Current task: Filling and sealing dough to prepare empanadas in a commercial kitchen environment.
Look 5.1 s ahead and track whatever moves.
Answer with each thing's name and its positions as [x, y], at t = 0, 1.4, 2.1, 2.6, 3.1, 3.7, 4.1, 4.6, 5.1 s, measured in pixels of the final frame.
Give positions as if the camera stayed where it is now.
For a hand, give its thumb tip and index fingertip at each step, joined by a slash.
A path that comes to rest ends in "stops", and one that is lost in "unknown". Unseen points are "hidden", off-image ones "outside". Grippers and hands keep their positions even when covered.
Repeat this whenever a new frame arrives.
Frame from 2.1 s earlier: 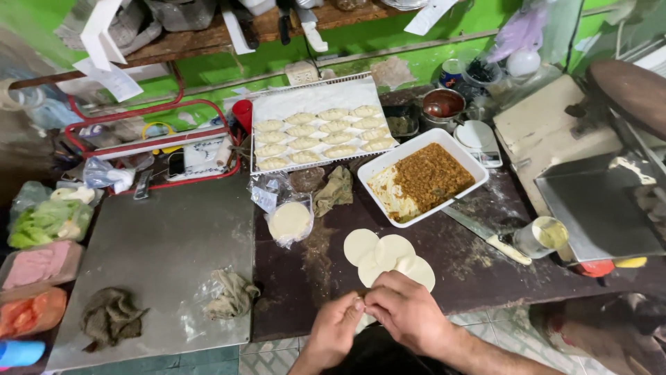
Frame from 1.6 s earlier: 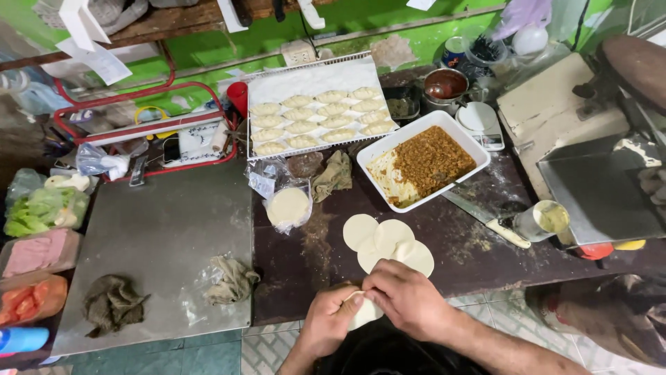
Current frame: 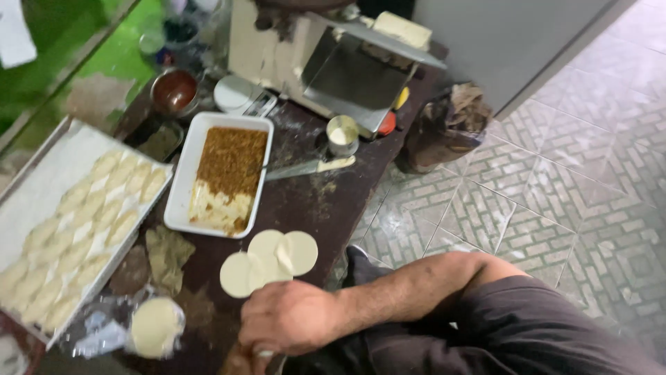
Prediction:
crimped empanada: [265, 354] [91, 339] [35, 251] hidden hidden hidden hidden hidden hidden
round dough disc (empanada wrapper): [298, 253] [298, 253] [298, 253] [298, 253] [293, 257] [305, 278] [242, 287] [237, 297] [237, 271]
metal spoon: [273, 167] [273, 167] [273, 167] [273, 167] [273, 167] [273, 167] [273, 167] [239, 194] [231, 224]
right hand: [259, 353]/[251, 339] [111, 319]/[98, 314] [54, 237]/[62, 235] [112, 245]/[114, 239] [285, 271]/[281, 257] [310, 275]/[310, 265] [264, 261]/[259, 256] [282, 186]/[281, 187] [276, 222]/[280, 226]

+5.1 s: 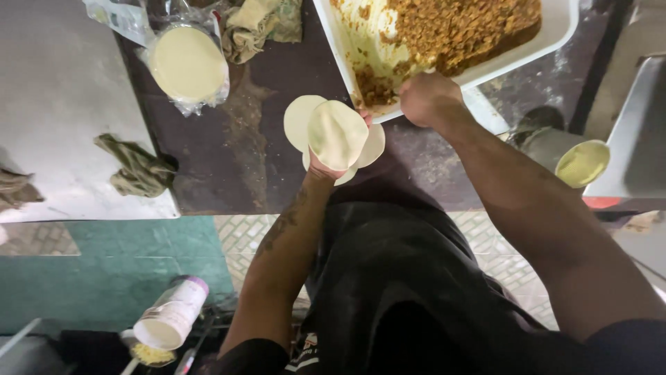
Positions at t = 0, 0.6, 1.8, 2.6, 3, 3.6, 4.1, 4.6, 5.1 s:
round dough disc (empanada wrapper): [337, 134] [328, 104] [323, 138] [355, 121] [312, 145] [298, 148] [358, 121] [342, 147] [333, 189]
metal spoon: [399, 92] [399, 88] [389, 109] [382, 111] [396, 68] [385, 112] [377, 115] [372, 147] [432, 128]
left hand: [320, 119]/[351, 109] [303, 101]/[330, 73] [293, 117]/[327, 106] [319, 84]/[353, 65] [277, 120]/[313, 106] [263, 128]/[301, 107] [315, 84]/[360, 64] [308, 111]/[349, 89] [288, 144]/[334, 119]
right hand: [409, 96]/[405, 99] [417, 106]/[407, 95] [410, 112]/[394, 106] [394, 138]/[379, 121] [409, 81]/[399, 70] [399, 111]/[393, 112] [401, 139]/[390, 125] [394, 169]/[385, 151] [444, 141]/[439, 123]

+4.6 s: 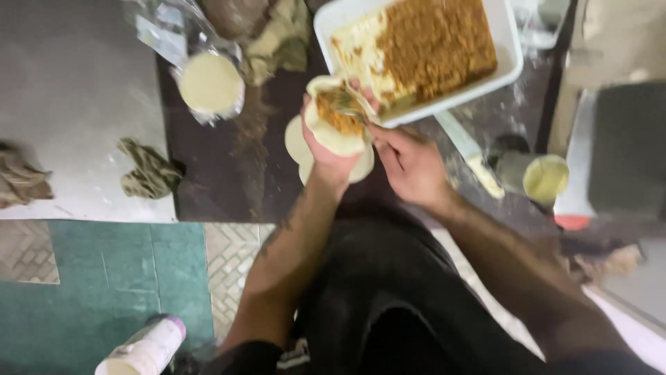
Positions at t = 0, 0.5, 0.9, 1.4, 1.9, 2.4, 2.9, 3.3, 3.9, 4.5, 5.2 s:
round dough disc (empanada wrapper): [337, 117] [329, 153] [299, 177] [251, 223] [146, 332] [145, 350] [153, 350] outside [161, 366] [206, 349] [177, 318]
metal spoon: [361, 117] [411, 113] [452, 73] [431, 149] stops
left hand: [310, 103]/[344, 84] [291, 131]/[331, 111] [252, 161]/[307, 138] [251, 258]/[251, 199] outside/[161, 321] outside/[163, 333] [149, 364]/[179, 310] outside/[158, 353] outside/[199, 329] [203, 366]/[230, 314] [172, 360]/[183, 289]
right hand: [381, 146]/[373, 129] [423, 129]/[418, 115] [458, 75]/[472, 72] [296, 247]/[303, 242] outside/[226, 335] outside/[201, 347] outside/[182, 365] outside outside [184, 337]/[218, 337] [202, 342]/[188, 290]

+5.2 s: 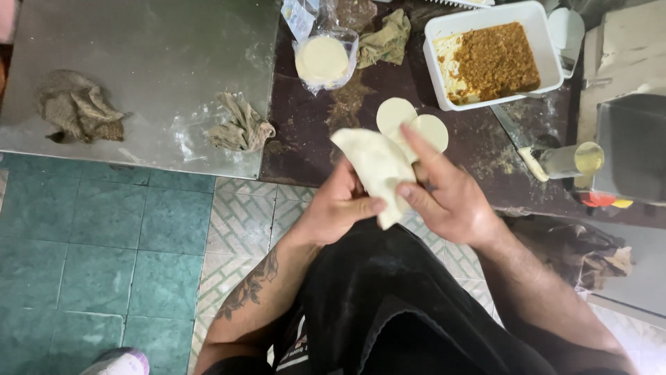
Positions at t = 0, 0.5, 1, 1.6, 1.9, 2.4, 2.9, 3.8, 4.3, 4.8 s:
round dough disc (empanada wrapper): [377, 170] [359, 151] [352, 151] [370, 208] [387, 186] [387, 204] [388, 203] [385, 208] [385, 198] [389, 200]
left hand: [382, 200]/[379, 149] [378, 179]/[361, 140] [375, 178]/[359, 142] [371, 208]/[382, 203] [393, 196]/[390, 199] [390, 196]/[394, 197] [391, 208]/[397, 178] [381, 191]/[396, 189] [381, 199]/[390, 177] [388, 192]/[398, 166]
right hand: [400, 193]/[408, 132] [389, 198]/[401, 134] [392, 192]/[409, 180] [400, 194]/[402, 188] [399, 193]/[403, 185] [399, 197]/[403, 187] [403, 199]/[410, 186] [389, 199]/[396, 190] [391, 198]/[400, 178] [389, 199]/[397, 184]

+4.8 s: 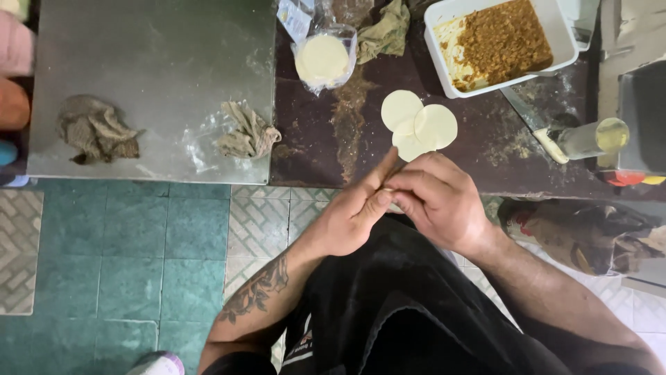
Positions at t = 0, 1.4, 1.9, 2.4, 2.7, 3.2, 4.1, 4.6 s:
round dough disc (empanada wrapper): [389, 196] outside outside hidden hidden hidden hidden hidden
round dough disc (empanada wrapper): [436, 126] [436, 126] [436, 126] [436, 126] [451, 116] [442, 133] [428, 139] [434, 118]
metal spoon: [536, 73] [536, 73] [536, 73] [536, 73] [536, 73] [536, 73] [503, 95] [466, 101]
left hand: [387, 188]/[398, 159] outside outside unknown
right hand: [389, 195]/[395, 179] outside outside [448, 79]/[450, 77] [433, 130]/[433, 110] [438, 123]/[431, 120] [506, 104]/[508, 105] [472, 104]/[475, 110]

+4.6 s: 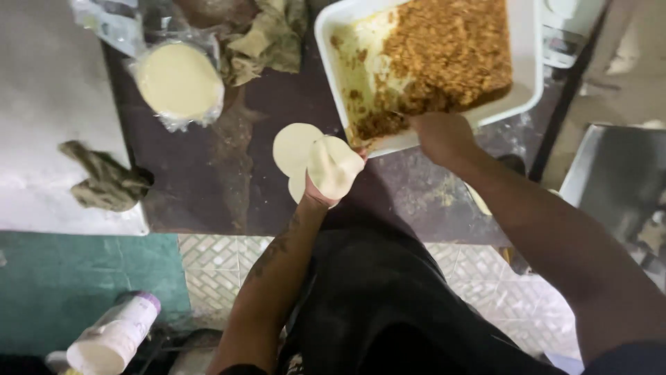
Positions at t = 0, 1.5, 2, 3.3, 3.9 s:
round dough disc (empanada wrapper): [334, 167] [408, 158] [399, 167] [319, 266] hidden
metal spoon: [404, 117] [393, 141] [386, 128] [464, 109] [440, 365]
left hand: [309, 152]/[342, 141] [335, 90]/[382, 68] [315, 103]/[362, 83] [250, 166]/[320, 149] outside/[210, 322]
right hand: [420, 114]/[425, 119] [415, 167]/[402, 149] [401, 161]/[391, 143] [456, 115]/[470, 105] outside/[299, 354]

